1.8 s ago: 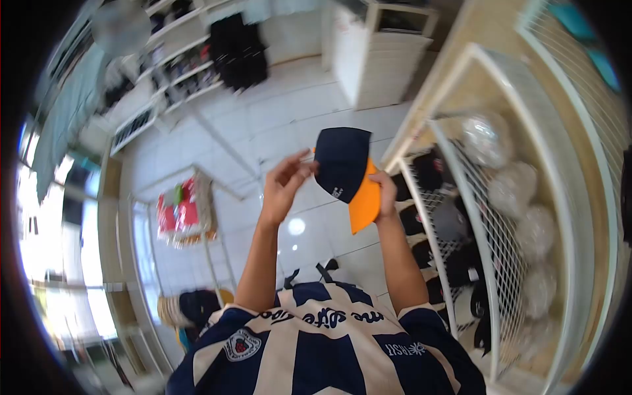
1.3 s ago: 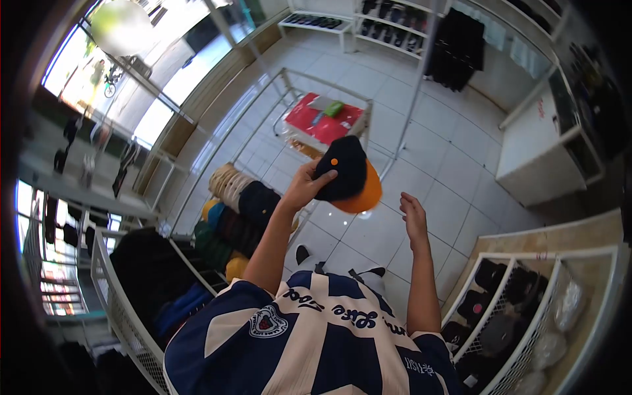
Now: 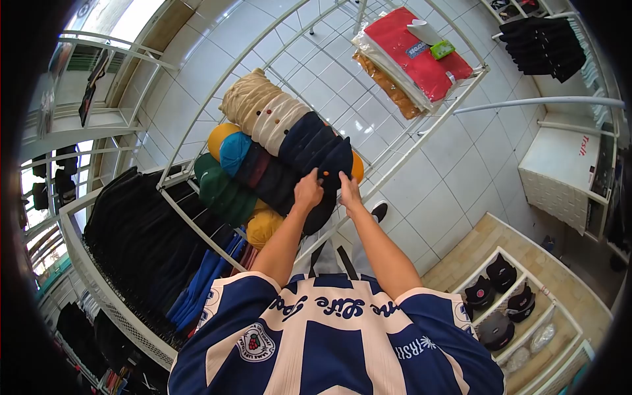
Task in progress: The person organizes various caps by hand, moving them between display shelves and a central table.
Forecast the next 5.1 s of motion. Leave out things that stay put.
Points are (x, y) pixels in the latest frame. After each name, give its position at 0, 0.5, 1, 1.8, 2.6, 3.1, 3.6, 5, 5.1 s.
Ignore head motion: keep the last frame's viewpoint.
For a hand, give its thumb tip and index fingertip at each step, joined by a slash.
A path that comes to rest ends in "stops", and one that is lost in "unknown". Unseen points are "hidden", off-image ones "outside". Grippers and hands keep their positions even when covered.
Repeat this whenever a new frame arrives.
black cap with grey brim: hidden hidden hidden hidden hidden (524, 304) (496, 311) (297, 62) (296, 64)
left hand: (324, 182)/(320, 173) (319, 165)/(319, 157) (369, 191)/(365, 178) (512, 296)/(517, 291) (535, 275)/(534, 277) (538, 284)/(539, 285) (500, 327)/(495, 326) (366, 159)/(344, 151) (367, 160)/(346, 152)
right hand: (342, 172)/(351, 172) (339, 167)/(342, 166) (403, 209)/(403, 198) (509, 313)/(507, 305) (525, 309)/(523, 306) (515, 296)/(512, 294) (490, 289)/(483, 289) (324, 72)/(322, 73) (323, 71)/(322, 72)

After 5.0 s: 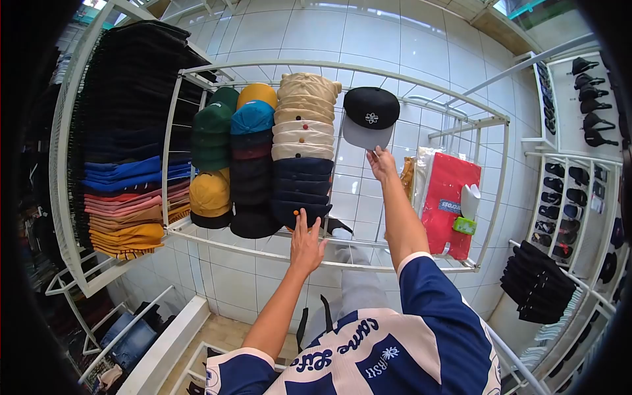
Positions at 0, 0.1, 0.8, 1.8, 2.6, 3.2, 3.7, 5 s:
navy cap with red rectangular logo: hidden hidden hidden outside outside (348, 240) (370, 128) (362, 159)
left hand: (325, 240)/(318, 218) (325, 241)/(318, 220) (309, 289)/(291, 273) outside outside (348, 317)/(333, 300) (342, 247)/(329, 234) outside
right hand: (376, 145)/(374, 144) (376, 144)/(374, 143) (329, 210)/(329, 200) outside outside (373, 267)/(369, 260) (372, 153)/(371, 152) outside

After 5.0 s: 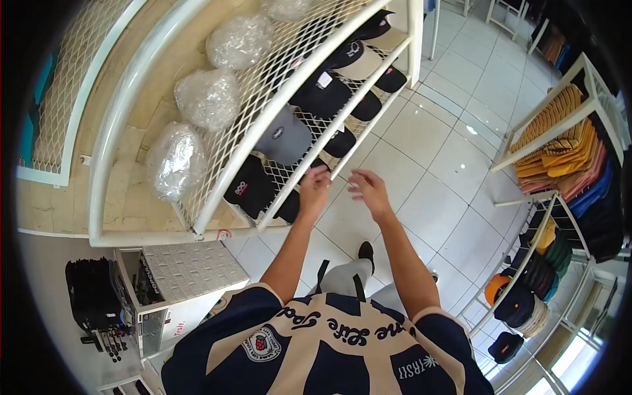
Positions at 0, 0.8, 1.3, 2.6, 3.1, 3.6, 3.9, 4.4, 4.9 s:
navy cap with pink oval logo: (294, 71) (322, 96) (484, 231) (504, 346) stops
dark cap with yellow lettering: hidden hidden hidden hidden hidden (325, 26) (334, 24) (373, 50) (528, 227)
left hand: (329, 176)/(326, 168) (324, 159)/(325, 154) (464, 247)/(468, 236) (504, 319)/(502, 313) (501, 254)/(498, 249) (367, 71)/(372, 75) (333, 56)/(342, 60) (359, 90)/(361, 88) (499, 232)/(500, 228)
right hand: (356, 176)/(353, 172) (337, 123)/(342, 120) (476, 280)/(474, 272) (486, 337)/(481, 334) (508, 262)/(503, 255) (397, 80)/(391, 82) (351, 39)/(351, 48) (393, 76)/(388, 77) (503, 260)/(503, 258)

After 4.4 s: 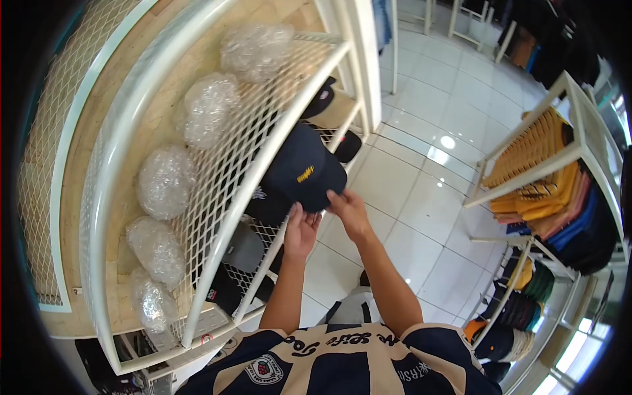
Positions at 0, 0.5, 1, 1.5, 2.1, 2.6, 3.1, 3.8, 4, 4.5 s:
dark cap with yellow lettering: (302, 169) (477, 302) (479, 385) (478, 367) (484, 366) stops
tan cap with black brim: (289, 84) hidden hidden hidden hidden hidden hidden (329, 67) (362, 79) (460, 176)
left hand: (298, 206)/(301, 198) (457, 315)/(459, 309) (470, 387)/(469, 382) (460, 374)/(457, 369) (463, 343)/(461, 335) (393, 272)/(396, 262) (357, 158)/(359, 156) (311, 113)/(309, 119) (325, 135)/(323, 141) (414, 194)/(406, 180)
right hand: (330, 192)/(327, 188) (461, 336)/(462, 333) (464, 394)/(465, 393) (471, 375)/(469, 372) (471, 359)/(466, 351) (444, 269)/(436, 260) (368, 137)/(360, 137) (329, 90)/(329, 97) (367, 117)/(362, 121) (464, 208)/(456, 207)

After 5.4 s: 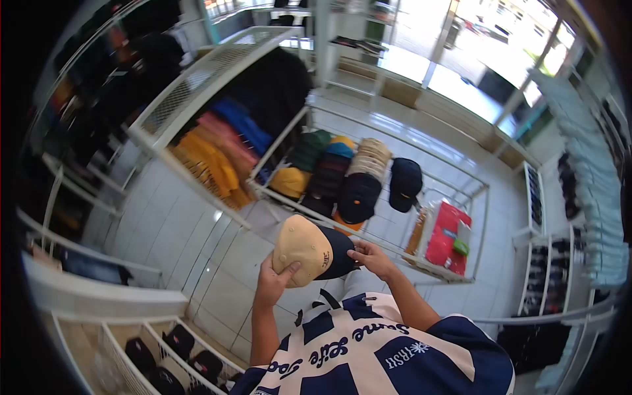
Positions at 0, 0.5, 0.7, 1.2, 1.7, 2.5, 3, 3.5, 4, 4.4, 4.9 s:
tan cap with black brim: (311, 252) (423, 182) (416, 183) (406, 192) (403, 186) stops
black cap with white and pink logo: outside outside outside outside outside outside outside outside outside (313, 394) (359, 245)
left hand: (301, 262)/(296, 250) (414, 184)/(409, 161) (420, 195)/(416, 176) (406, 209)/(398, 194) (398, 209)/(386, 199) (304, 359)/(288, 363) outside outside outside outside (355, 267)/(329, 262)
right hand: (349, 252)/(346, 246) (419, 225)/(418, 223) (417, 215)/(417, 215) (400, 216)/(397, 218) (397, 217)/(393, 224) (305, 319)/(302, 318) outside outside outside (343, 357)/(336, 354) (383, 263)/(377, 260)

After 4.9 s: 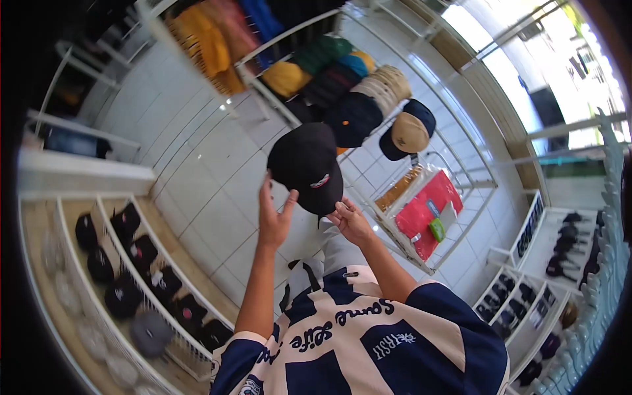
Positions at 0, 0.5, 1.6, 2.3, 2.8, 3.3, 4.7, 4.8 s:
black cap with white and pink logo: (307, 167) (413, 140) (381, 129) hidden hidden hidden hidden hidden
grey cap: (150, 333) (150, 333) (150, 333) (150, 333) (148, 335) (166, 348) (182, 336) (183, 331)
crumpled clear plastic ball: hidden hidden hidden hidden hidden (160, 348) (169, 328) (168, 326)
left hand: (294, 194)/(269, 174) (389, 166)/(384, 148) (260, 187)/(250, 181) (165, 328)/(164, 327) (166, 344)/(167, 344) (180, 343)/(183, 337) (200, 342)/(196, 341) (202, 338)/(197, 338)
right hand: (338, 203)/(334, 197) (393, 170)/(391, 168) (280, 164)/(277, 163) (158, 317)/(162, 313) (163, 332)/(160, 328) (185, 334)/(180, 339) (163, 316)/(160, 320) (161, 314)/(159, 317)

